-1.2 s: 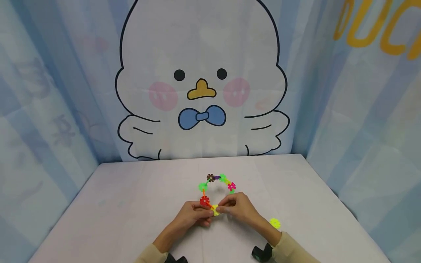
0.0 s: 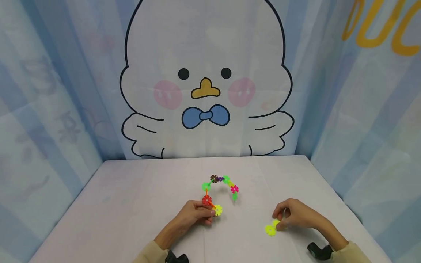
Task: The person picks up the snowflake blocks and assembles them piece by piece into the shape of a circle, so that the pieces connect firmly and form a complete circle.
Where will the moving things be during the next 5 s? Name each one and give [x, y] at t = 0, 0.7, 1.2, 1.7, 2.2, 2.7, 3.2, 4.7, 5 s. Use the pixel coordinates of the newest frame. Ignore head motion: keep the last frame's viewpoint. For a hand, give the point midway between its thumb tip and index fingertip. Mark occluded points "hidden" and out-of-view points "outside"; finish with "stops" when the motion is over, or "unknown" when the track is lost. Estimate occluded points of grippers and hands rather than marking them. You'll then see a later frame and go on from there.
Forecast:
yellow snowflake block: [277, 224] [277, 224] [277, 224] [279, 221] [280, 221] [263, 215] [240, 211] [224, 208] [224, 208]
right hand: [276, 222] [277, 224] [278, 224] [277, 219] [278, 218] [261, 211] [241, 207] [226, 206] [225, 207]

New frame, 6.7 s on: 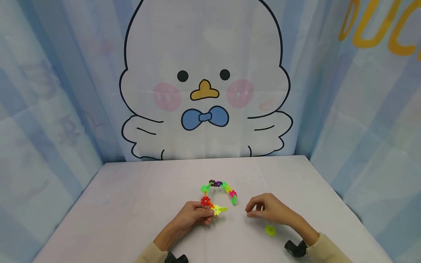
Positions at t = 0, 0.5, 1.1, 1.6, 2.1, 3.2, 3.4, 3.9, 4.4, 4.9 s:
yellow snowflake block: [270, 230] [270, 230] [270, 229] [271, 230] [264, 226] [235, 209] [233, 209] [231, 210] stops
right hand: [247, 212] [268, 227] [268, 229] [269, 226] [265, 221] [239, 208] [237, 208] [234, 209] stops

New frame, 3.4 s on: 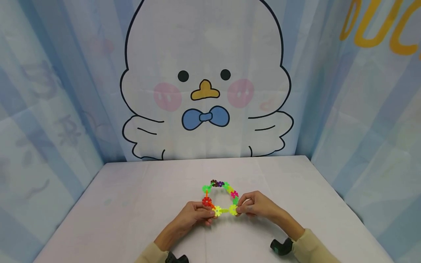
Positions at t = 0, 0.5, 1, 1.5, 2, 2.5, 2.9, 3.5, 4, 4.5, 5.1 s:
yellow snowflake block: [224, 210] [224, 211] [224, 211] [223, 212] [223, 212] [223, 210] [219, 209] [216, 209] stops
yellow snowflake block: [234, 210] [232, 211] [231, 211] [230, 212] [230, 212] [229, 211] [226, 210] [223, 211] stops
left hand: [216, 211] [217, 210] [216, 212] [216, 212] [215, 213] [215, 209] [222, 212] stops
right hand: [238, 208] [235, 209] [234, 209] [234, 210] [233, 212] [232, 210] [230, 209] [229, 207] [240, 197] [236, 200] [236, 201]

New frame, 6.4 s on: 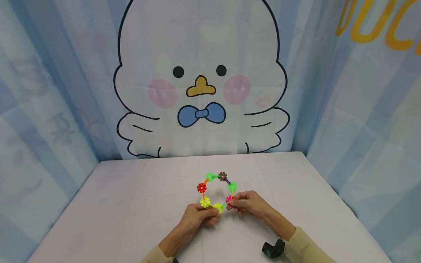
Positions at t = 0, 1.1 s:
left hand: [220, 209] [201, 206]

